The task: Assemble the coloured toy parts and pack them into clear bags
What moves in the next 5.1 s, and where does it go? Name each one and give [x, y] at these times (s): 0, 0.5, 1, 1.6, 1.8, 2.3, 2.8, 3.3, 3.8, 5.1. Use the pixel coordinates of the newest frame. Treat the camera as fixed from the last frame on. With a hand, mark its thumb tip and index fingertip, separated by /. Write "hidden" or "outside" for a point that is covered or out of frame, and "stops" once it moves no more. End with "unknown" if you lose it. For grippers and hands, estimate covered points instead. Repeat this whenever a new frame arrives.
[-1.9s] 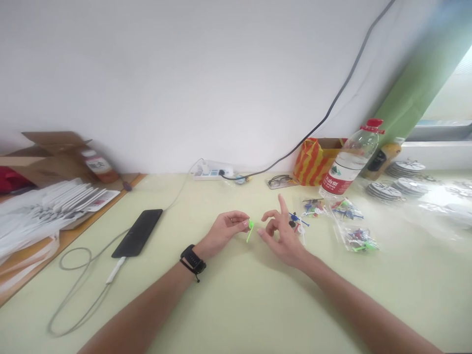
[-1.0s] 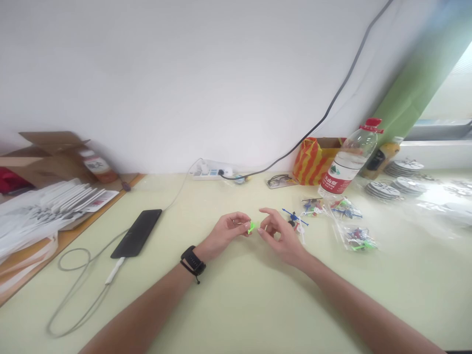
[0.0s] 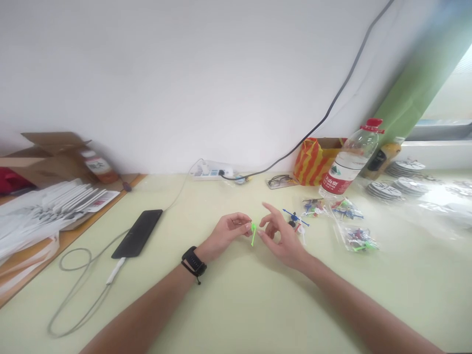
green spinner arrow: [254, 227] [253, 227] [255, 229] [268, 217] [264, 229] [264, 236] stops
yellow spinner arrow: [281, 218] [281, 218] [281, 218] [280, 220] [280, 221] [280, 222] [274, 230] [258, 232] stops
blue spinner arrow: [294, 217] [294, 217] [294, 217] [294, 217] [294, 217] [287, 220] [282, 221] [267, 230] stops
black spinner arrow: [292, 224] [292, 224] [292, 224] hidden hidden hidden hidden [273, 236] stops
white spinner arrow: [301, 229] [301, 229] [301, 229] [301, 229] [301, 229] [294, 229] [287, 229] [281, 229] hidden [282, 234]
red spinner arrow: [297, 233] [297, 233] [297, 233] hidden hidden hidden [290, 245] [282, 246] stops
left hand: [251, 226]/[252, 224] [252, 227]/[252, 225] [254, 229]/[255, 226] [242, 213]/[242, 217] [240, 213]/[239, 218] [241, 214]/[240, 220] [235, 214]/[235, 213] [231, 213]/[228, 204] [236, 222]/[230, 208] [250, 193]/[252, 189]
right hand: [261, 233]/[262, 210] [262, 228]/[273, 238] [258, 234]/[261, 236] [270, 224]/[270, 231] [267, 233]/[270, 238] [273, 221]/[281, 223] [279, 222]/[282, 223] [272, 223]/[269, 222] [279, 223]/[269, 217] [257, 189]/[256, 190]

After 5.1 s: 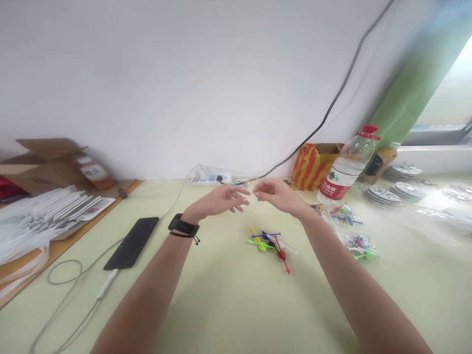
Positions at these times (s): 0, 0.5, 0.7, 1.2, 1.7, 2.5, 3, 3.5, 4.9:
yellow spinner arrow: [257, 240] [257, 240] [257, 240] [257, 240] [257, 240] [257, 240] [257, 239] [261, 228] [235, 221]
blue spinner arrow: [265, 236] [265, 236] [265, 236] [265, 236] [265, 236] [265, 236] [265, 236] [265, 236] [281, 219]
small clear plastic bag: [249, 195] [246, 209] [245, 207] [245, 201] [244, 195] [248, 201] [233, 205] [232, 211] [243, 213]
left hand: [248, 200]/[251, 196] [257, 201]/[265, 204] [259, 210]/[268, 205] [250, 212]/[258, 216] [258, 196]/[256, 173] [246, 219]/[245, 187] [233, 210]/[236, 191] [233, 222]/[241, 197] [245, 212]/[253, 202]
right hand: [256, 196]/[254, 197] [254, 223]/[242, 217] [261, 242]/[239, 221] [261, 240]/[239, 224] [262, 182]/[247, 193] [265, 184]/[265, 187] [255, 221]/[250, 220] [260, 218]/[256, 219] [281, 223]/[279, 219]

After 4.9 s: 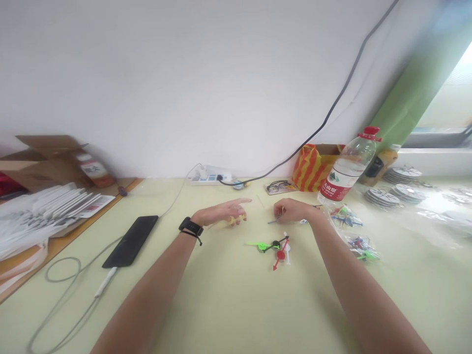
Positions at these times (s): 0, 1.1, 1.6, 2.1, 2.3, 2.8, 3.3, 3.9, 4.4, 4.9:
green spinner arrow: [262, 247] [262, 247] [262, 247] [262, 247] [262, 247] [262, 247] [262, 247] [260, 248] [255, 242] [268, 195]
yellow spinner arrow: [235, 220] [235, 221] [236, 221] [236, 220] [236, 221] [233, 222] [220, 219] stops
blue spinner arrow: [280, 219] [269, 190] [249, 200] [247, 208] [246, 210] [237, 218] [226, 216] stops
small clear plastic bag: [243, 212] [243, 214] [243, 213] [244, 214] [243, 215] [240, 216] [230, 213] stops
left hand: [245, 212]/[253, 202] [244, 208]/[257, 204] [247, 212]/[259, 200] [249, 215]/[261, 203] [249, 215]/[261, 206] [246, 216]/[257, 207] [235, 209]/[243, 203] stops
right hand: [281, 223]/[278, 219] [270, 177]/[270, 181] [257, 190]/[258, 190] [255, 200]/[256, 200] [256, 203]/[255, 205] [256, 202]/[254, 205] [269, 238]/[268, 235] [266, 250]/[267, 247] [264, 248]/[266, 246] [274, 199]/[271, 200]

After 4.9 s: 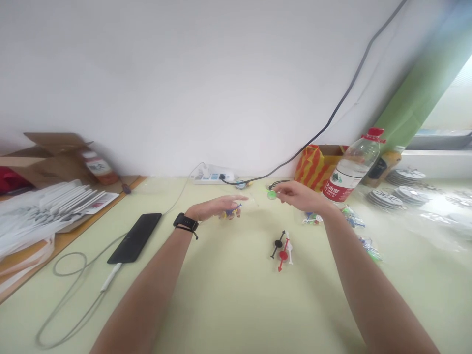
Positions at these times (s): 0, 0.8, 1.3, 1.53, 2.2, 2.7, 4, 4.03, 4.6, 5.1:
green spinner arrow: [271, 195] [250, 210] [237, 221] [238, 224] [241, 210] [251, 213] stops
yellow spinner arrow: [223, 215] [235, 222] hidden hidden hidden hidden hidden hidden hidden hidden
blue spinner arrow: [229, 212] [237, 215] [242, 216] [243, 215] [235, 201] [246, 208] [249, 211] [249, 211] [245, 208] [244, 211]
black spinner arrow: [278, 244] [278, 244] [278, 244] [278, 244] [281, 246] [272, 230] [267, 196] [268, 196] [257, 206] [254, 209]
small clear plastic bag: [234, 209] [244, 216] [243, 217] [242, 218] [239, 207] [249, 211] stops
left hand: [239, 205]/[248, 200] [254, 218]/[256, 220] [251, 205]/[259, 213] [246, 197]/[259, 211] [246, 209]/[245, 200] [256, 219]/[254, 209] [260, 224]/[258, 214] [260, 223]/[258, 214] [259, 220]/[256, 210] [260, 220]/[257, 209]
right hand: [277, 199]/[274, 199] [256, 208]/[255, 207] [260, 210]/[258, 209] [268, 199]/[267, 199] [279, 257]/[277, 251] [267, 230]/[261, 230] [275, 188]/[270, 191] [275, 189]/[269, 191] [282, 205]/[282, 206] [289, 234]/[281, 231]

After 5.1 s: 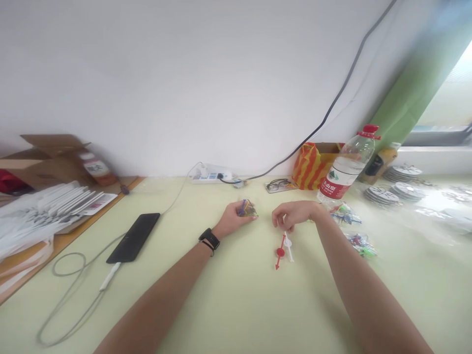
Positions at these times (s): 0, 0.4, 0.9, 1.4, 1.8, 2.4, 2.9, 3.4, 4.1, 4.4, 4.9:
white spinner arrow: [288, 243] [275, 187] [264, 185] [256, 186] [250, 201] hidden hidden hidden hidden hidden hidden
red spinner arrow: [280, 252] [280, 252] [280, 252] [280, 252] [280, 252] [280, 252] [269, 230] [258, 195] [253, 206] [256, 210] [254, 198]
left hand: [257, 218]/[255, 208] [258, 218]/[255, 208] [258, 218]/[256, 210] [258, 218]/[256, 213] [258, 219]/[256, 212] [256, 215]/[251, 208] [258, 218]/[255, 211] [259, 219]/[255, 213] [259, 220]/[254, 214] stops
right hand: [286, 232]/[278, 229] [281, 193]/[278, 190] [266, 180]/[263, 183] [268, 186]/[258, 187] [269, 190]/[254, 191] [273, 207]/[272, 208] [270, 221]/[262, 217] [266, 188]/[259, 186] [259, 202]/[255, 202] [262, 209]/[256, 208] [267, 196]/[258, 196]

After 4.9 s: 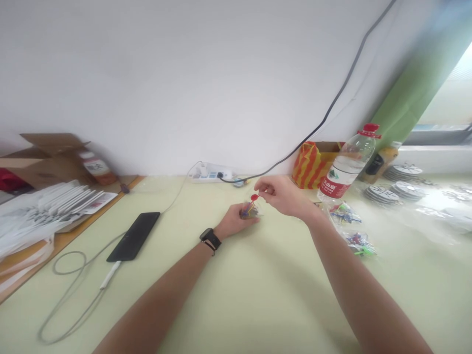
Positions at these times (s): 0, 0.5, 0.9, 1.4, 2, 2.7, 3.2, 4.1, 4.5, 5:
green spinner arrow: hidden hidden hidden hidden hidden [252, 217] [254, 220] [250, 229] [248, 224] [248, 224]
red spinner arrow: [254, 198] [246, 211] [252, 208] [253, 208] [253, 205] [252, 206] [248, 211] stops
left hand: [260, 220]/[255, 217] [260, 220]/[250, 220] [260, 220]/[255, 215] [259, 216]/[258, 211] [259, 217]/[259, 211] [257, 213]/[259, 210] [250, 201]/[249, 203] [253, 198]/[253, 202] [251, 194]/[253, 197] [250, 193]/[251, 195]
right hand: [266, 195]/[257, 195] [263, 199]/[254, 203] [268, 199]/[257, 201] [266, 205]/[260, 208] [263, 204]/[260, 208] [267, 197]/[263, 201] [267, 195]/[264, 197] [263, 208]/[254, 197] [263, 211]/[262, 204] [262, 208]/[257, 202]

